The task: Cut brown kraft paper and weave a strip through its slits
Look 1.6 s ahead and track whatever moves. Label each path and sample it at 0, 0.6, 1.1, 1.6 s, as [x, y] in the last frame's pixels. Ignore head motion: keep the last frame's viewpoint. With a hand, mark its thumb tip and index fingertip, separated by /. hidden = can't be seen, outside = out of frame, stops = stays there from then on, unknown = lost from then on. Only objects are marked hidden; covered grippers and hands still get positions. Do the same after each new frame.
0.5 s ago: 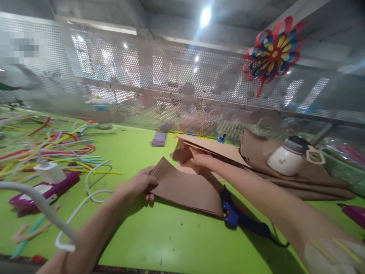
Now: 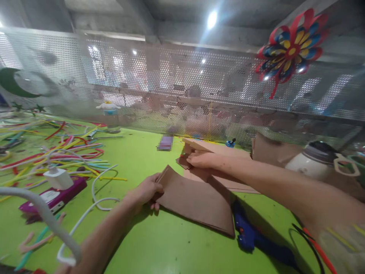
folded brown kraft paper: [195, 202] [193, 200] [188, 206] [187, 202]
brown kraft paper offcuts: [188, 161] [190, 161] [172, 184] [161, 189]
stack of large tan paper sheets: [225, 159] [223, 159] [220, 165] [212, 162]
left hand: [164, 194]/[169, 179] [161, 190]/[165, 172] [172, 179]/[169, 181] [155, 191]/[158, 182]

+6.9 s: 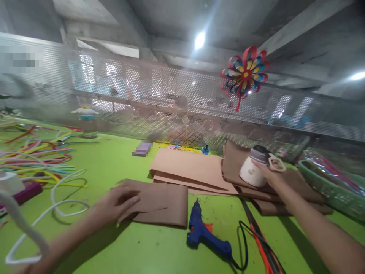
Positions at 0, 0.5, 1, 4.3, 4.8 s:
folded brown kraft paper: [168, 207] [171, 207] [168, 206] hidden [158, 205]
brown kraft paper offcuts: [147, 197] [147, 199] [141, 202] hidden [134, 209]
blue hot glue gun: [203, 233] [203, 233] [203, 233] [272, 189] [277, 196]
left hand: [140, 198]/[142, 195] [155, 179]/[155, 179] [136, 202]/[145, 183] unknown

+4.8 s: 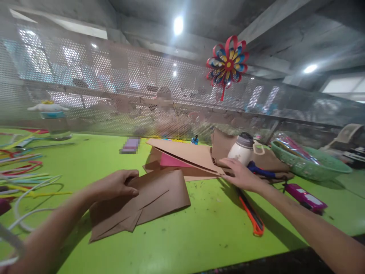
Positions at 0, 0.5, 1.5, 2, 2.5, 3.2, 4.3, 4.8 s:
folded brown kraft paper: [157, 198] [160, 228] [164, 218] [183, 168] [181, 164] [185, 184] hidden hidden
brown kraft paper offcuts: [132, 206] [136, 219] [132, 212] [159, 170] [159, 167] [166, 182] hidden hidden
stack of large tan paper sheets: [185, 158] [176, 161] [177, 186] [177, 207] [176, 200] [179, 204] [180, 175] [180, 176]
scissors with yellow and orange handles: hidden hidden hidden hidden hidden hidden [186, 183] [198, 180]
left hand: [137, 191]/[133, 186] [136, 209]/[134, 200] [128, 204]/[130, 195] [159, 164]/[163, 157] [159, 159]/[161, 155] [166, 181]/[167, 169] [157, 169]/[156, 173] [152, 175]/[150, 178]
right hand: [222, 175]/[218, 163] [204, 181]/[193, 171] unknown

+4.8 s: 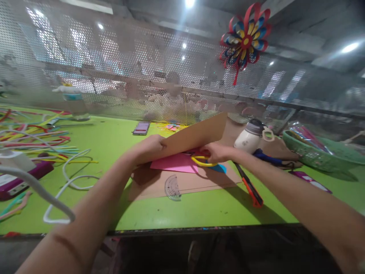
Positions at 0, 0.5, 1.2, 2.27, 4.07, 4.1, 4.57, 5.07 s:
folded brown kraft paper: hidden hidden hidden [192, 155] hidden hidden hidden [187, 166]
brown kraft paper offcuts: hidden hidden hidden [176, 153] hidden hidden hidden [164, 162]
stack of large tan paper sheets: [185, 156] [184, 156] hidden [187, 168] hidden hidden hidden [180, 177]
scissors with yellow and orange handles: [202, 158] [246, 176] [269, 182] stops
right hand: [208, 161]/[203, 156] [260, 183]/[250, 171] [279, 193]/[275, 182] [168, 236]/[168, 196] [233, 140]/[228, 144] [231, 141]/[228, 145] [222, 151]/[220, 155] [224, 152]/[221, 154]

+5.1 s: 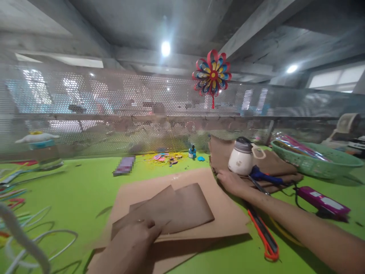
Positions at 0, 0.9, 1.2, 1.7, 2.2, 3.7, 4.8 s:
folded brown kraft paper: [182, 212] [187, 212] [188, 224] [177, 243] [175, 244] hidden [179, 238]
brown kraft paper offcuts: [153, 212] [167, 217] [174, 222] [173, 229] [177, 223] [179, 196] [181, 193]
stack of large tan paper sheets: [176, 228] [174, 203] stops
left hand: [145, 250]/[160, 244] [164, 210]/[158, 202] [174, 220]/[164, 214] [174, 213]/[174, 208] [175, 237]/[175, 204] unknown
right hand: [223, 179]/[220, 182] [204, 210]/[202, 185] [214, 218]/[209, 196] [188, 209]/[187, 192] [189, 213]/[185, 195] [194, 206]/[183, 202] [196, 198]/[188, 195]

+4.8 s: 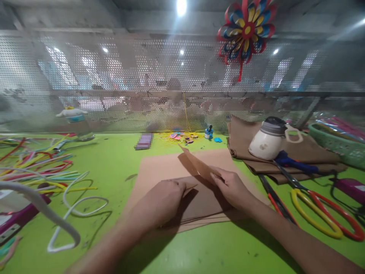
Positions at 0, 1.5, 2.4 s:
folded brown kraft paper: [195, 205] [203, 201] [207, 187]
brown kraft paper offcuts: [197, 168] [191, 166] [223, 147]
left hand: [189, 193]/[186, 198] [191, 183]/[203, 174] [204, 196]/[213, 186]
right hand: [212, 175]/[203, 171] [211, 186]/[196, 178] [236, 157]/[229, 155]

